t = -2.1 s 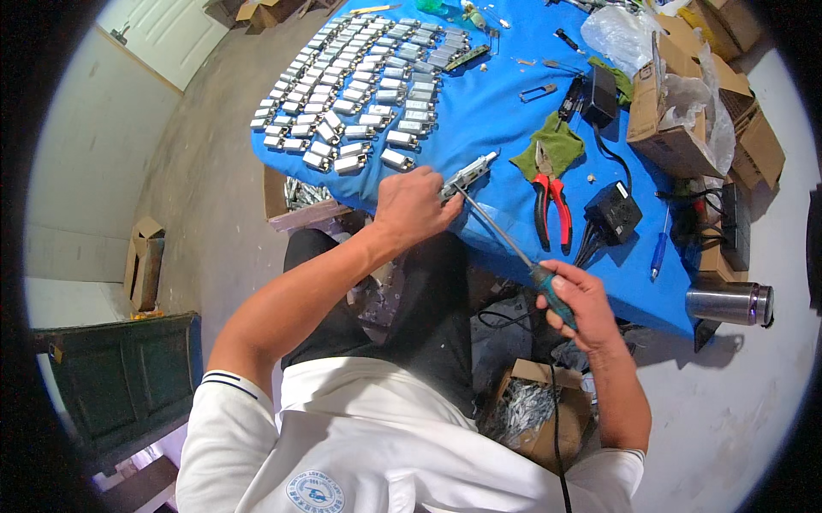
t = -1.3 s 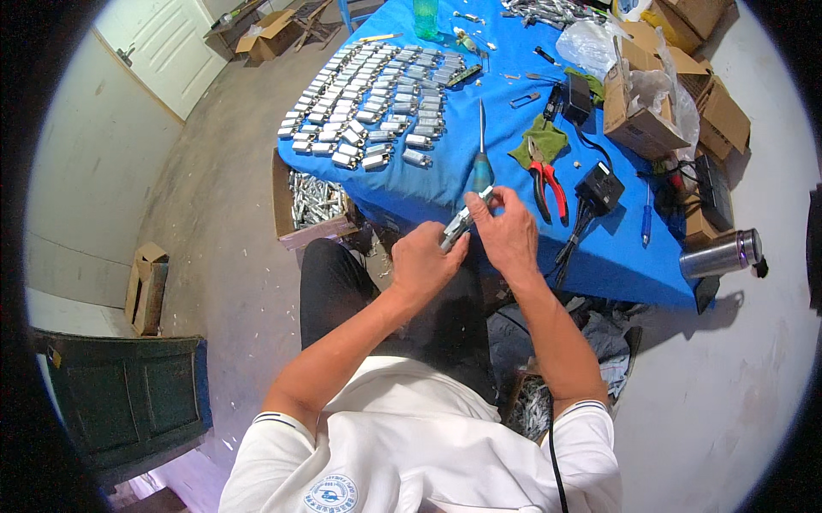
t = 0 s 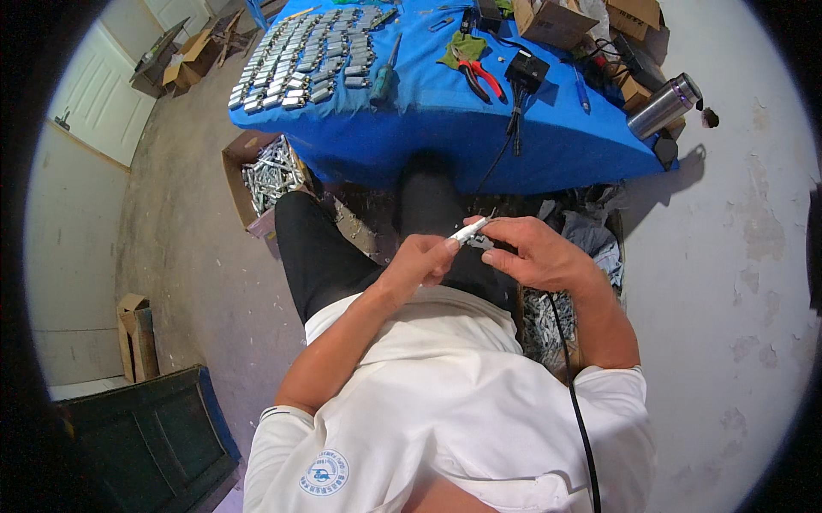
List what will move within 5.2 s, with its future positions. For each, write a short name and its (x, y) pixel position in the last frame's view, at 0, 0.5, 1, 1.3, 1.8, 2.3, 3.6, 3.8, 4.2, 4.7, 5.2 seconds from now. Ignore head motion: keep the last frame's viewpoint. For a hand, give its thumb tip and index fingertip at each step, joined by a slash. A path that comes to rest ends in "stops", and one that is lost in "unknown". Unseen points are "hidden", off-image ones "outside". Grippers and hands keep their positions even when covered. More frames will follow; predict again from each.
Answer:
small silver motor with metal bracket: (453, 241) (442, 248) (442, 255) (415, 237) (442, 256) (444, 265) (451, 283) (452, 281) (449, 273) (436, 276) (445, 284)
long white plastic frame: (471, 230) (472, 228) (477, 237) (433, 209) (472, 235) (472, 250) (471, 279) (468, 279) (467, 271) (457, 273) (458, 278)
small gray battery: (479, 241) (487, 231) (490, 247) (543, 234) hidden hidden hidden hidden hidden hidden hidden
left hand: (454, 239)/(440, 268) (462, 249)/(449, 270) (460, 250)/(442, 272) (428, 228)/(423, 258) (464, 259)/(449, 273) (470, 271)/(459, 279) (464, 293)/(449, 288) (457, 291)/(448, 285) (450, 280)/(442, 277) (447, 278)/(436, 283) (452, 292)/(443, 292)
right hand: (490, 258)/(470, 226) (489, 244)/(494, 239) (487, 262)/(487, 252) (544, 243)/(535, 230) (583, 266)/(581, 262) (476, 241)/(467, 244) (480, 286)/(481, 275) (474, 288)/(481, 277) (458, 280)/(474, 279) (448, 283)/(462, 288) (452, 286)/(477, 283)

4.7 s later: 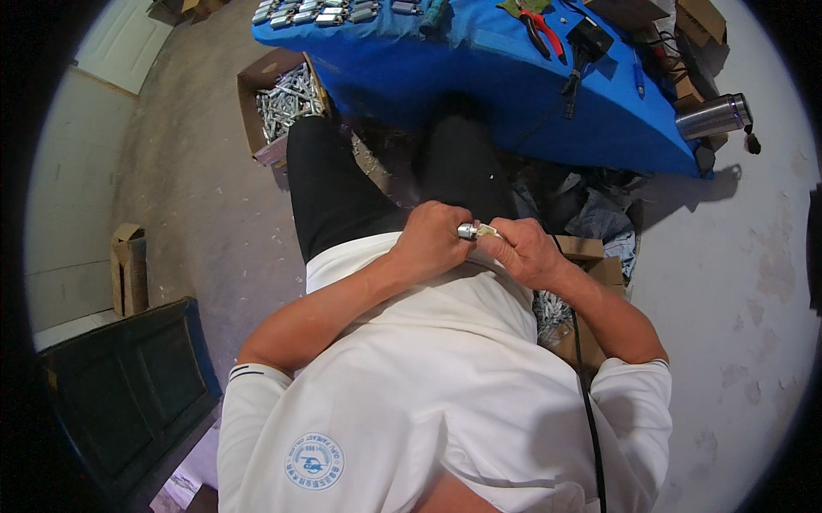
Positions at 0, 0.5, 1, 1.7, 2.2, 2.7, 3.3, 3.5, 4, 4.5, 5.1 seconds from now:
small silver motor with metal bracket: (466, 231) (473, 240) (468, 244) (465, 246) (478, 239) (476, 233) (480, 228) (475, 220) (475, 218) (438, 191) (418, 191)
left hand: (477, 235)/(463, 238) (479, 251)/(467, 248) (482, 252)/(469, 252) (491, 272)/(471, 279) (511, 246)/(490, 264) (497, 238)/(484, 251) (496, 242)/(491, 252) (504, 236)/(502, 248) (498, 231)/(491, 243) (465, 198)/(448, 217) (440, 191)/(432, 214)
right hand: (481, 241)/(492, 249) (484, 245)/(508, 246) (479, 250)/(496, 258) (500, 251)/(507, 276) (617, 273)/(617, 266) (505, 232)/(500, 229) (496, 211)/(498, 232) (496, 202)/(493, 225) (498, 200)/(502, 212) (505, 50)/(513, 45) (540, 23)/(556, 35)

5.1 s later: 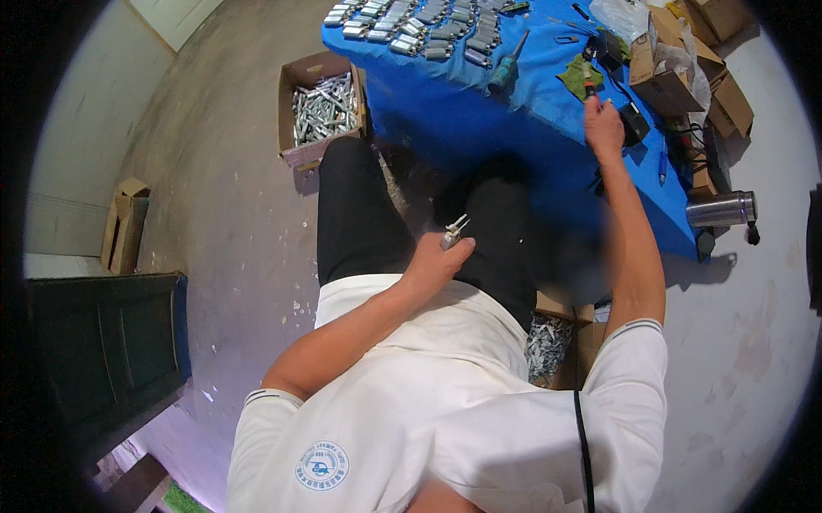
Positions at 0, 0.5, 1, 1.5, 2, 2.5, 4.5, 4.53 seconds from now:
red and black pliers: (591, 92) (529, 263) (518, 288) (506, 287) (510, 288) (510, 286) (508, 293) (509, 295)
small silver motor with metal bracket: (450, 237) (465, 244) (470, 252) (474, 252) (476, 255) (473, 255) stops
left hand: (470, 242)/(459, 262) (486, 250)/(474, 267) (488, 255)/(480, 270) (483, 259)/(478, 261) (487, 262)/(478, 266) (488, 261)/(480, 265) (464, 233)/(451, 261) (465, 233)/(452, 261)
right hand: (586, 97)/(596, 109) (531, 304)/(509, 268) (524, 333)/(524, 288) (512, 329)/(516, 285) (512, 326)/(513, 291) (514, 322)/(511, 297) (511, 325)/(517, 290) (512, 325)/(517, 291)

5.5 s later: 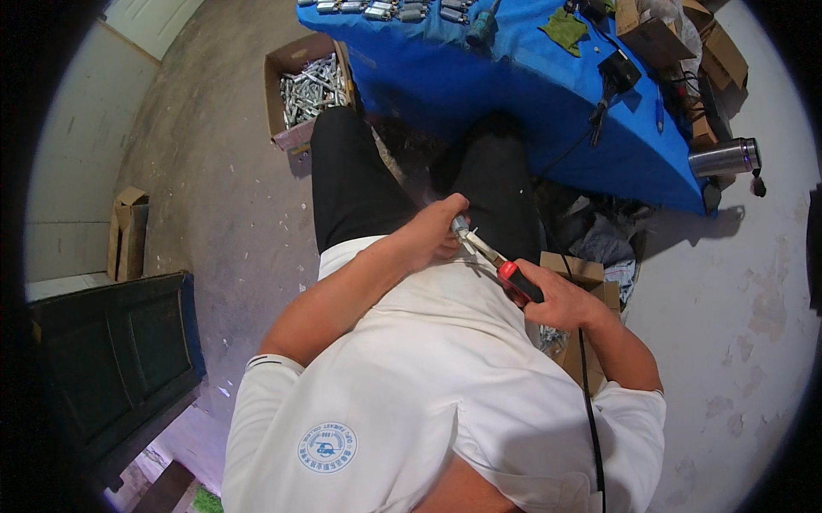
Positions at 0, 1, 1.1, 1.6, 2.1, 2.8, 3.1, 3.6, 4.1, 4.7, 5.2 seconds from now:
red and black pliers: (506, 268) (502, 270) (499, 273) (505, 278) (494, 234) (551, 213) (552, 212) (550, 213) (536, 258) (535, 248) (528, 249)
small silver motor with metal bracket: (460, 227) (457, 224) (455, 230) (461, 264) (473, 252) (501, 248) (508, 238) (493, 218) (492, 216) (487, 219) (485, 218)
left hand: (465, 201)/(458, 222) (470, 195)/(465, 222) (477, 208)/(469, 231) (519, 228)/(488, 255) (505, 199)/(508, 238) (513, 226)/(500, 248) (516, 233)/(503, 251) (492, 208)/(483, 241) (492, 218)/(474, 244) (497, 226)/(485, 237) (502, 229)/(489, 239)
right hand: (527, 311)/(509, 286) (535, 314)/(500, 301) (530, 320)/(498, 304) (539, 317)/(499, 302) (475, 266)/(492, 226) (515, 234)/(524, 222) (514, 233)/(525, 218) (519, 237)/(525, 219) (536, 295)/(532, 260) (540, 284)/(556, 234) (533, 284)/(546, 245)

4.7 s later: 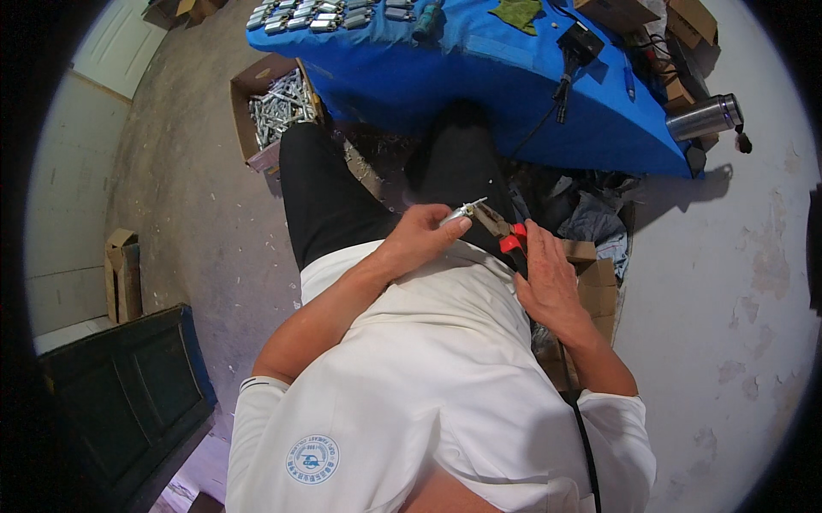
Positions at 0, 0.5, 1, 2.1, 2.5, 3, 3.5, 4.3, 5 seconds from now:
right hand: (523, 274)/(533, 221) (516, 274)/(525, 233) (515, 279)/(508, 257) (513, 273)/(516, 231) (511, 270)/(518, 237) (510, 279)/(510, 263) (530, 290)/(500, 272) (520, 278)/(519, 228) (518, 278)/(519, 229)

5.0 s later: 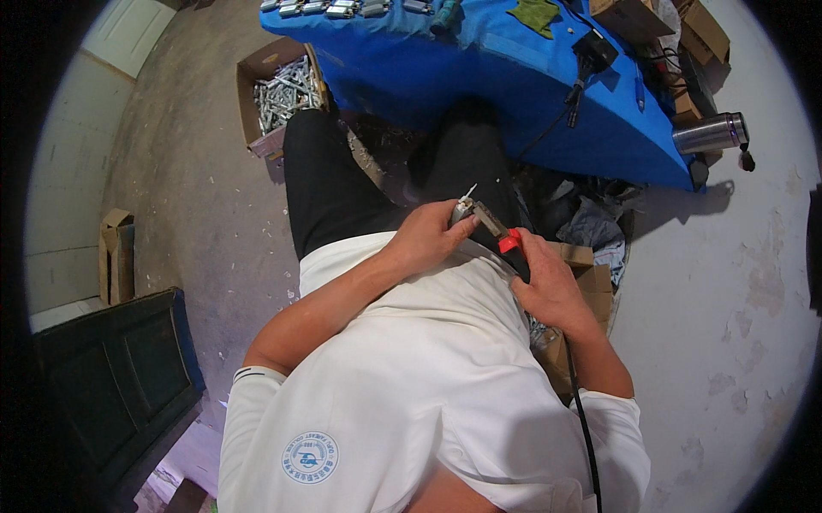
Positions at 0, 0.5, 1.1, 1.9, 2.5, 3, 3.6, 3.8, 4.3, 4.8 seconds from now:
red and black pliers: (509, 240) (501, 239) (504, 241) (507, 244) (504, 246) (499, 249) (504, 250) (500, 246) (502, 250) (525, 234)
left hand: (475, 221)/(462, 226) (473, 225)/(464, 223) (476, 227)/(466, 227) (476, 229)/(465, 231) (475, 232)/(459, 236) (476, 234)/(458, 239) (477, 235)/(464, 238) (473, 232)/(464, 234) (477, 236)/(470, 240) (478, 237)/(469, 244)
right hand: (520, 279)/(523, 230) (509, 278)/(519, 232) (516, 281)/(518, 236) (521, 285)/(515, 243) (521, 283)/(510, 245) (516, 285)/(505, 248) (519, 289)/(505, 250) (518, 282)/(509, 242) (515, 286)/(500, 248) (525, 275)/(509, 249)

